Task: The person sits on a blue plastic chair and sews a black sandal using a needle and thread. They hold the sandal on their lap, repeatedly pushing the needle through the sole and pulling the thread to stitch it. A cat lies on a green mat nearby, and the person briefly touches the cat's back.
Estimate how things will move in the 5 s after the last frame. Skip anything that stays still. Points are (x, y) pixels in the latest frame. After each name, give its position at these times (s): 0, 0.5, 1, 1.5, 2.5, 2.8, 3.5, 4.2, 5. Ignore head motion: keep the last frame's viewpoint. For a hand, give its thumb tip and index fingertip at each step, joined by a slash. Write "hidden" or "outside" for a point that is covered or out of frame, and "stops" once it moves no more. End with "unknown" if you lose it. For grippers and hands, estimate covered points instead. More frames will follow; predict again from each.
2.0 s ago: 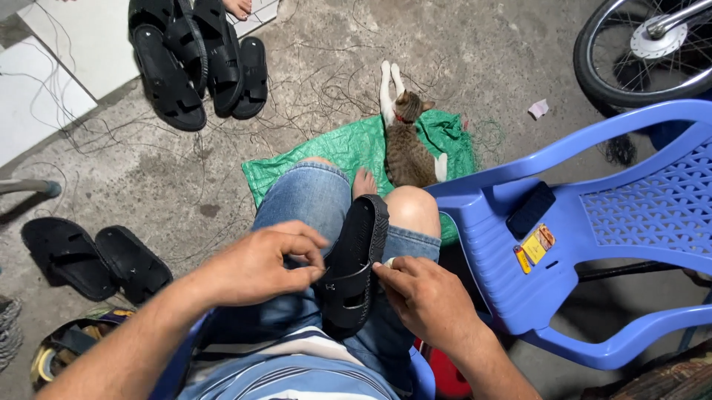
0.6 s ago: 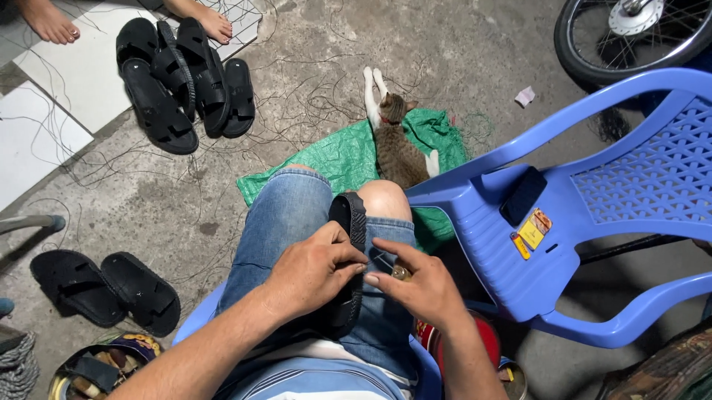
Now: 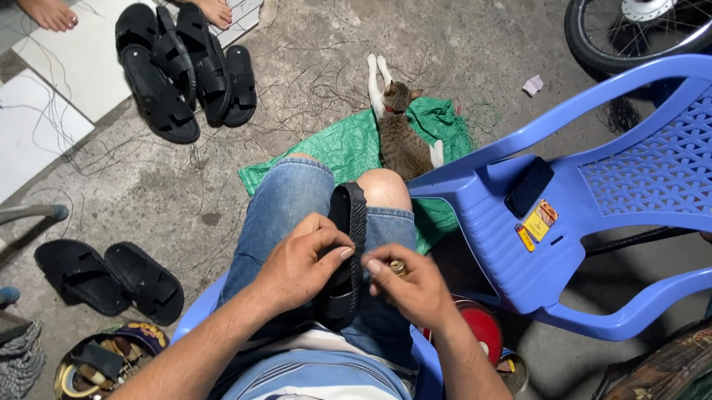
sewing awl with brass collar: (396, 267) (383, 278) (477, 260) (396, 260) (373, 252) (370, 250) (374, 252) (372, 260) (370, 268)
thin dark sewing thread: (360, 257) (363, 270) (439, 201) (364, 253) hidden hidden hidden (381, 255) hidden
left hand: (347, 253)/(352, 248) (340, 279)/(350, 272) (322, 267)/(336, 248) (330, 238)/(346, 235) (336, 272)/(345, 241) (344, 267)/(339, 260) (342, 267)/(354, 266) (348, 263)/(364, 244) (341, 282)/(349, 274)
right hand: (375, 262)/(369, 255) (369, 280)/(375, 277) (475, 250)/(490, 238) (371, 251)/(371, 251) (383, 273)/(363, 258) (382, 271)/(362, 255) (364, 271)/(358, 256) (431, 280)/(398, 252) (371, 269)/(377, 262)

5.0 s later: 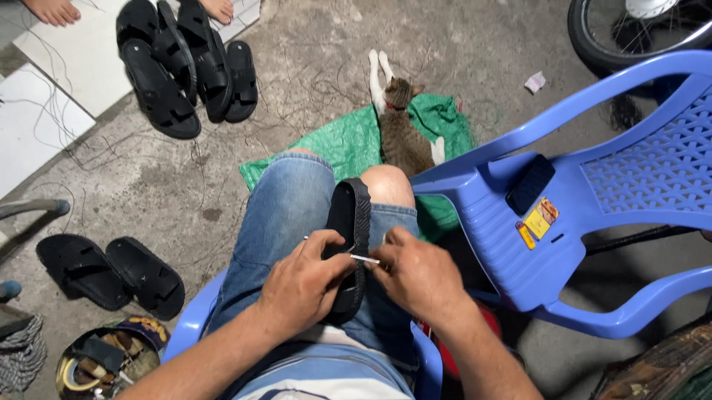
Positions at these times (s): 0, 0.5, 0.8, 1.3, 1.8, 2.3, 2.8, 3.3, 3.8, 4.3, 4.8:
black sandal: (348, 249) (343, 254) (345, 253) (343, 250) (341, 254) (344, 246) (344, 235) (345, 244) stops
sewing awl with brass collar: (369, 261) (557, 247) (395, 254) (401, 259) (390, 248) (379, 238) (369, 244) (375, 241) (372, 240) (389, 243) (406, 247)
thin dark sewing thread: hidden hidden (364, 245) (363, 249) (394, 252) hidden hidden hidden hidden (387, 240) (369, 237)
left hand: (340, 275)/(349, 267) (329, 262)/(342, 248) (319, 250)/(319, 255) (329, 244)/(346, 230) (235, 184)/(225, 201) (345, 261)/(340, 252) (360, 264)/(362, 254) (339, 265)/(341, 256) (344, 243)/(354, 235) (343, 248)/(368, 233) (358, 246)/(361, 242)
right hand: (370, 262)/(377, 255) (530, 231)/(548, 218) (375, 249)/(371, 241) (371, 251)/(367, 244) (439, 275)/(419, 251) (389, 261)/(363, 242) (383, 263)/(366, 243) (373, 261)/(363, 242) (370, 262)/(364, 238) (431, 265)/(405, 235) (374, 246)/(372, 248)

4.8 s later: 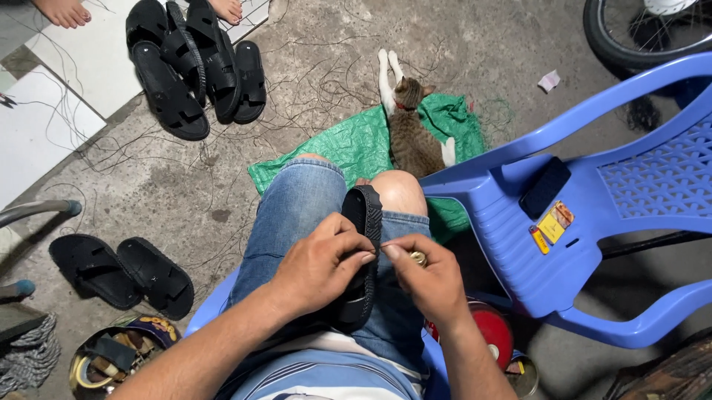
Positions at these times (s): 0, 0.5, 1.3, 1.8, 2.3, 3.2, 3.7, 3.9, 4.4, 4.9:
sewing awl with brass collar: (417, 259) (424, 267) (415, 263) (413, 259) (418, 264) (371, 256) (368, 259) (375, 261) (392, 265) (409, 269)
left hand: (368, 257)/(371, 253) (358, 279)/(364, 272) (314, 266)/(323, 285) (340, 249)/(354, 238) (245, 199)/(258, 210) (365, 270)/(364, 264) (326, 271)/(329, 272) (359, 265)/(368, 262) (350, 260)/(378, 248) (371, 264)/(372, 256)
right hand: (384, 258)/(382, 260) (416, 265)/(420, 271) (386, 256)/(382, 249) (383, 252)/(379, 246) (389, 257)/(386, 250) (388, 277)/(376, 259) (376, 272)/(370, 256) (374, 273)/(370, 259) (411, 291)/(386, 256) (386, 274)/(386, 237)

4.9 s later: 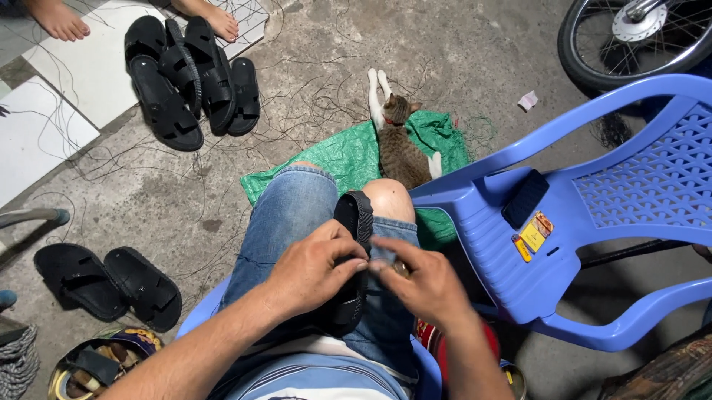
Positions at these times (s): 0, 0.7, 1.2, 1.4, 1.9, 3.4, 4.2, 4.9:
sewing awl with brass collar: (399, 268) (518, 259) (399, 258) (400, 252) (404, 258) (361, 259) (374, 254) (385, 251)
thin dark sewing thread: hidden hidden (371, 253) (368, 250) (368, 246) hidden (342, 266) (355, 267)
left hand: (363, 263)/(364, 256) (350, 280)/(352, 272) (329, 257)/(331, 263) (325, 210)/(341, 225) (342, 244)/(354, 235) (349, 270)/(352, 264) (328, 275)/(330, 271) (340, 265)/(374, 243)
right hand: (377, 273)/(377, 238) (517, 227)/(524, 236) (379, 255)/(377, 249) (377, 252)/(374, 248) (375, 249)/(372, 244) (387, 272)/(366, 257) (379, 270)/(363, 256) (383, 278)/(371, 253)

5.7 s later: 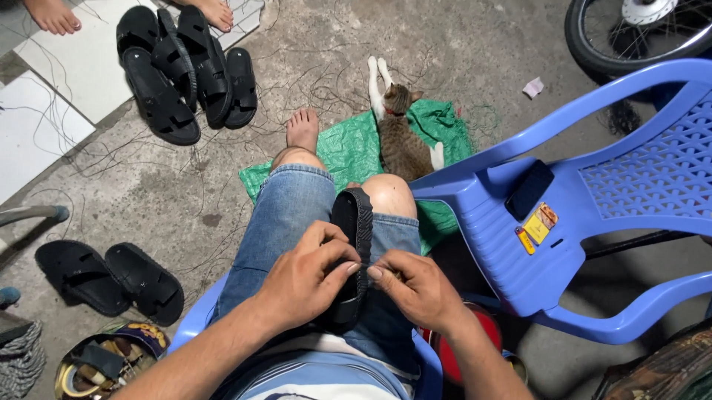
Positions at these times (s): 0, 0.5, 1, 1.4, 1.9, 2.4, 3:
black sandal: (349, 258) (347, 261) (345, 264) (345, 262) (338, 268) (336, 264) (343, 258)
sewing awl with brass collar: (392, 274) (560, 257) (399, 260) (404, 255) (408, 268) (390, 249) (364, 248)
thin dark sewing thread: (366, 268) (365, 262) (364, 256) (363, 253) (369, 265) hidden hidden
left hand: (354, 270)/(357, 263) (342, 285)/(348, 278) (313, 268)/(315, 268) (343, 267)/(344, 240) (339, 267)/(349, 235) (141, 214)/(124, 214) (351, 262)/(349, 257)
right hand: (375, 268)/(378, 274) (587, 229)/(581, 230) (381, 257)/(378, 253) (377, 250)/(372, 245) (379, 265)/(379, 266) (393, 269)/(372, 246) (385, 261)/(362, 250)

